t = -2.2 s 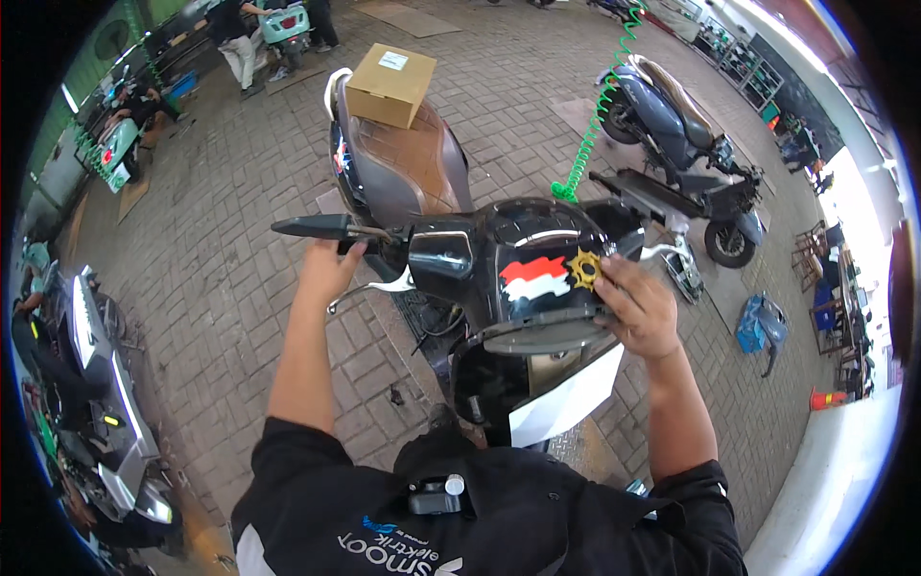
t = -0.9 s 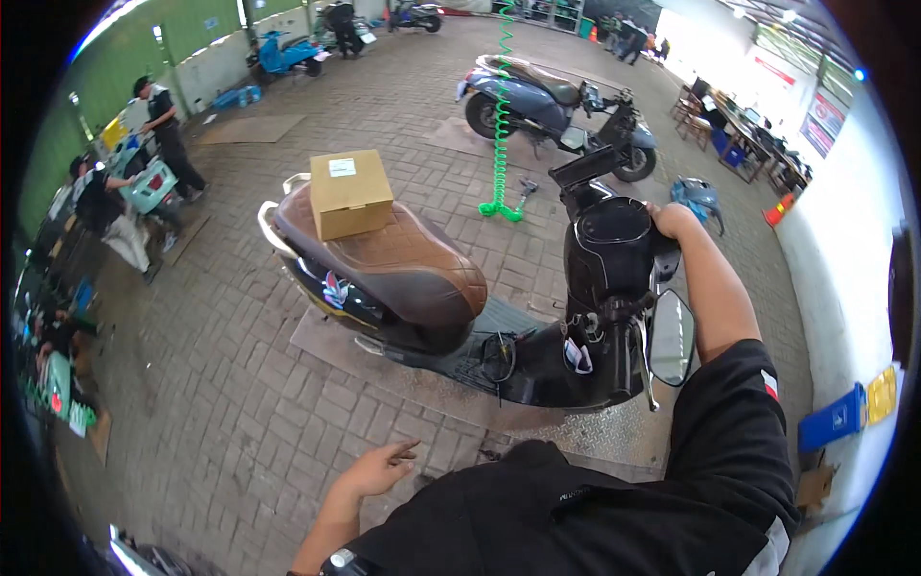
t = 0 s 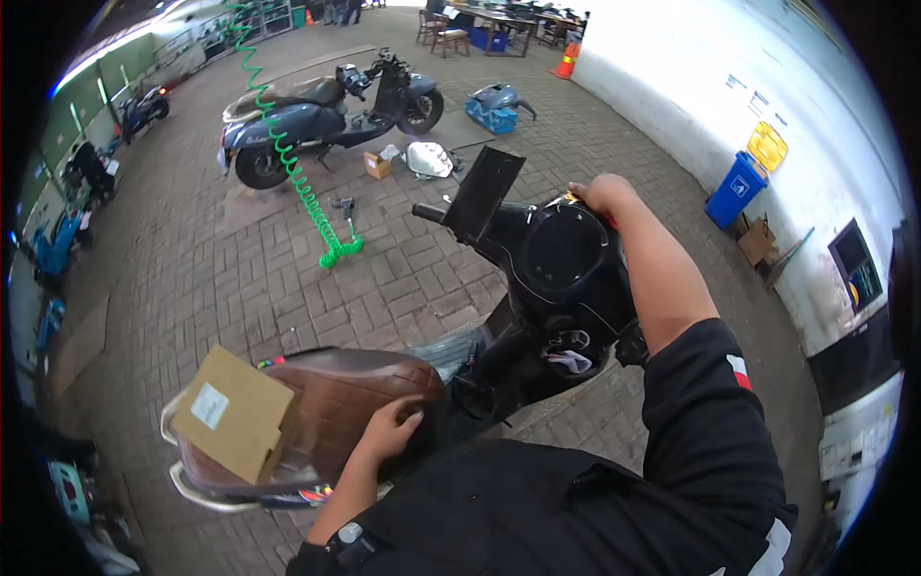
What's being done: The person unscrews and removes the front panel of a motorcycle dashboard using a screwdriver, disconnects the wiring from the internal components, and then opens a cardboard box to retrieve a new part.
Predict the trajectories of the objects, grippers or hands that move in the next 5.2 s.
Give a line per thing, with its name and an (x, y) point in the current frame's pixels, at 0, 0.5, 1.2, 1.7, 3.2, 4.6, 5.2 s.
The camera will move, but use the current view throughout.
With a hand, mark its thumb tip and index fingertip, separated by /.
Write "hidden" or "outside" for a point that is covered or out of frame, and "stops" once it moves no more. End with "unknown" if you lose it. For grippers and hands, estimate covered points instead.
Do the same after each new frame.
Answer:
glossy black dashboard cover: (564, 261) (581, 266) (581, 272) (578, 262) (536, 313) (535, 350) (520, 348)
scooter handlebar with mirrors and phone holder: (554, 281) (570, 283) (567, 304) (568, 304) (567, 297) stops
dashboard wiring with connectors: hidden hidden hidden hidden (565, 262) (565, 262) (527, 259)
left hand: (422, 414)/(420, 395) (460, 250)/(464, 210) (466, 237)/(469, 217) (469, 242)/(470, 225) (464, 234)/(468, 210) (539, 259)/(544, 240) (520, 250)/(504, 234)
right hand: (573, 187)/(600, 197) (590, 196)/(619, 214) (589, 198)/(622, 226) (589, 189)/(620, 204) (559, 406)/(585, 403) (549, 435)/(550, 416) (595, 445)/(593, 438)

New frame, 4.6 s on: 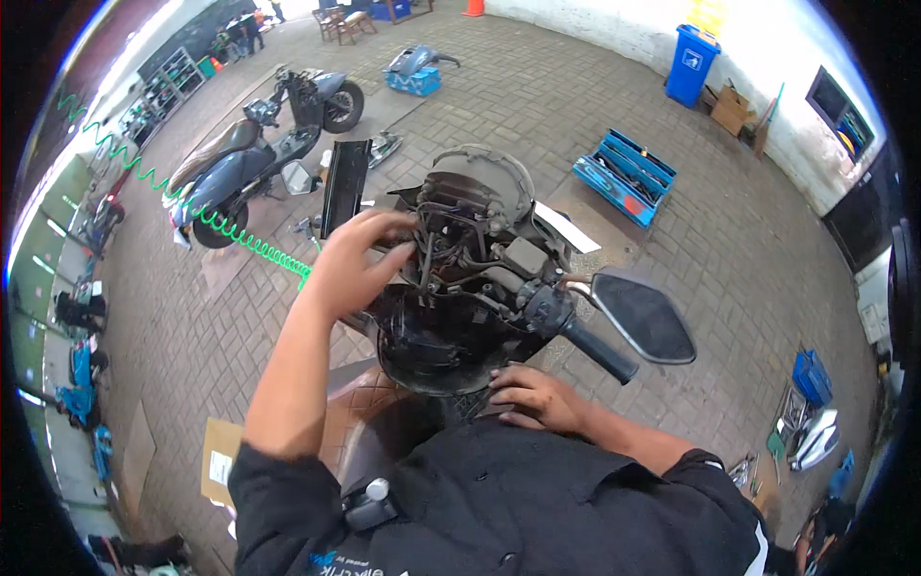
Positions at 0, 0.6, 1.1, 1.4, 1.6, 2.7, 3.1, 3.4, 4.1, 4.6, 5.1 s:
glossy black dashboard cover: (439, 343) (355, 288) stops
dashboard wiring with connectors: (439, 245) (421, 238) (418, 242) (426, 233) (429, 234) (444, 235) (433, 227) (435, 231) (435, 243) (446, 240) (447, 243)
left hand: (400, 251)/(402, 226) (410, 233)/(392, 222) (405, 248)/(398, 239) (411, 240)/(409, 223) (409, 243)/(412, 217) (438, 281)/(420, 261) (410, 234)/(404, 233) (412, 229)/(408, 231) (443, 283)/(434, 271) (447, 281)/(451, 253) (449, 284)/(452, 258)
right hand: (502, 417)/(496, 397) (590, 391)/(588, 382) (606, 361)/(607, 355) (648, 316)/(648, 309) (653, 240)/(649, 226) (482, 229)/(470, 225) (456, 239)/(457, 236) (453, 237)/(449, 236) (458, 242)/(457, 240) (469, 231)/(460, 233) (459, 233)/(457, 236)

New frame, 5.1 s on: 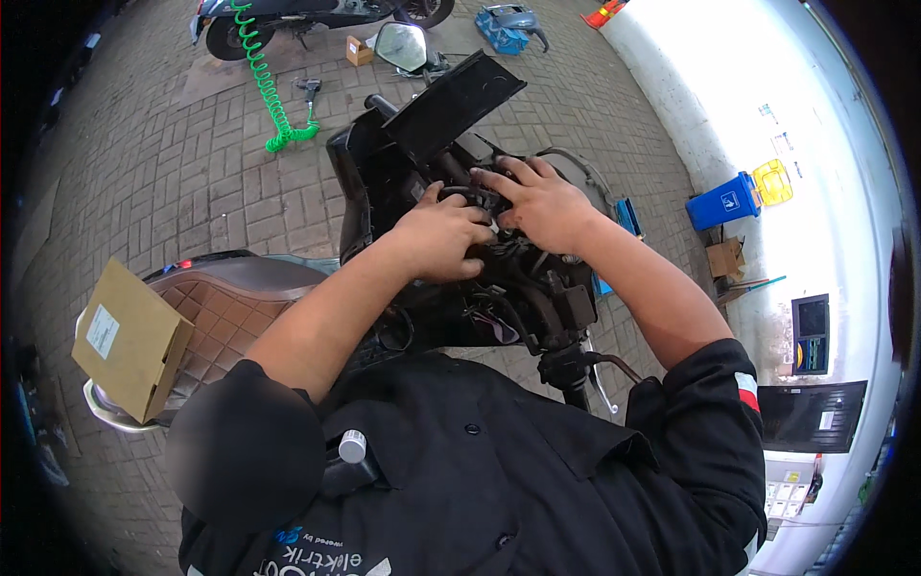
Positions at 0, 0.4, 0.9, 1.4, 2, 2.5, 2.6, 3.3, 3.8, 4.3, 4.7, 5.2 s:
left hand: (473, 264)/(486, 239) (485, 264)/(485, 228) (474, 267)/(482, 232) (472, 265)/(482, 241) (479, 263)/(475, 234) (488, 236)/(475, 226) (486, 235)/(474, 225) (489, 238)/(475, 226) (490, 236)/(474, 229) (492, 233)/(477, 226) (491, 234)/(479, 223) (489, 244)/(479, 222)
right hand: (515, 225)/(507, 224) (549, 222)/(531, 205) (526, 222)/(507, 217) (503, 229)/(502, 224) (510, 226)/(490, 206) (512, 221)/(495, 206) (511, 220)/(495, 205) (513, 231)/(498, 208) (502, 225)/(500, 203) (504, 227)/(499, 207) (510, 230)/(503, 216) (503, 227)/(507, 224)

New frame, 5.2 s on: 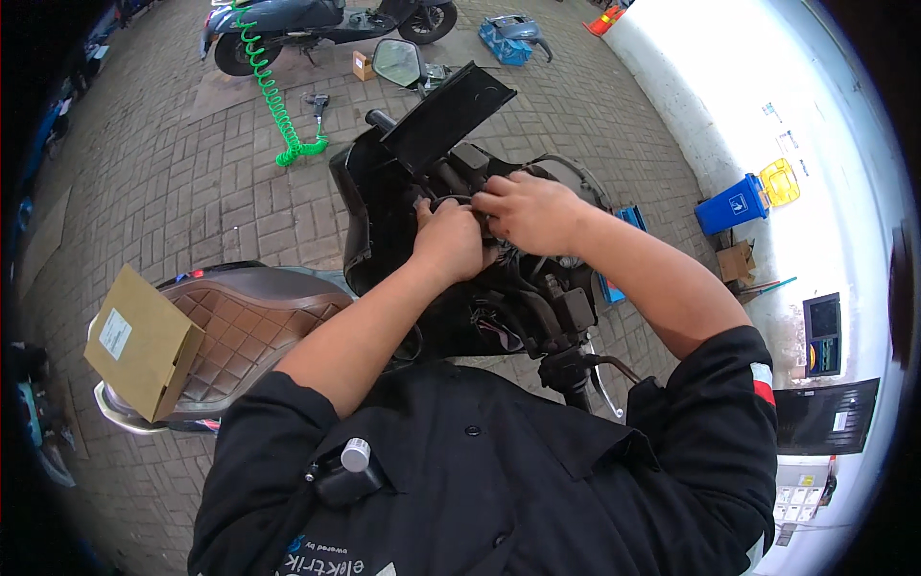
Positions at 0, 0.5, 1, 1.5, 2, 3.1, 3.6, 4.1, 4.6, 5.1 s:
left hand: (490, 253)/(480, 232) (495, 252)/(487, 228) (503, 255)/(488, 233) (499, 253)/(487, 234) (473, 240)/(458, 230) (165, 384)/(142, 338) (170, 397)/(149, 342) (179, 399)/(159, 356) (161, 390)/(146, 361) (175, 375)/(151, 345)
right hand: (503, 236)/(507, 233) (526, 237)/(512, 231) (514, 231)/(520, 232) (534, 200)/(512, 186) (570, 247)/(567, 224) (518, 272)/(488, 249) (226, 386)/(196, 364) (218, 380)/(194, 350) (240, 387)/(215, 365) (207, 362)/(191, 327)

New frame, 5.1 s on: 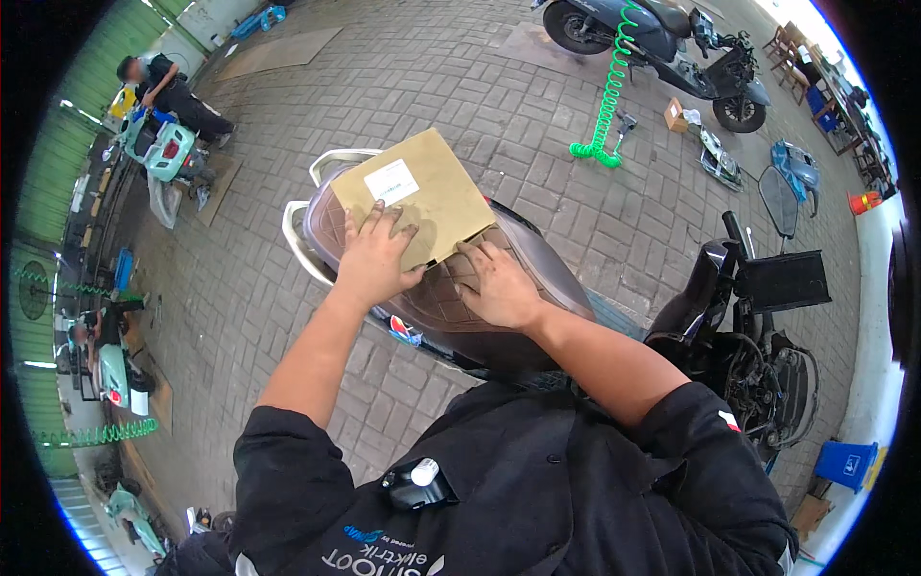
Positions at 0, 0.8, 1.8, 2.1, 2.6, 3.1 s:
cardboard box with white label: (413, 202) (413, 198) (415, 197) (420, 208) (416, 223) (417, 225)
left hand: (416, 268)/(413, 226) (424, 270)/(426, 226) (423, 244)/(430, 215) (373, 141)/(380, 125) (330, 123)/(336, 88) (373, 212)/(378, 192)
right hand: (462, 286)/(467, 245) (450, 257)/(459, 248) (448, 257)/(454, 248) (455, 266)/(462, 257) (470, 260)/(455, 244) (461, 278)/(416, 222)

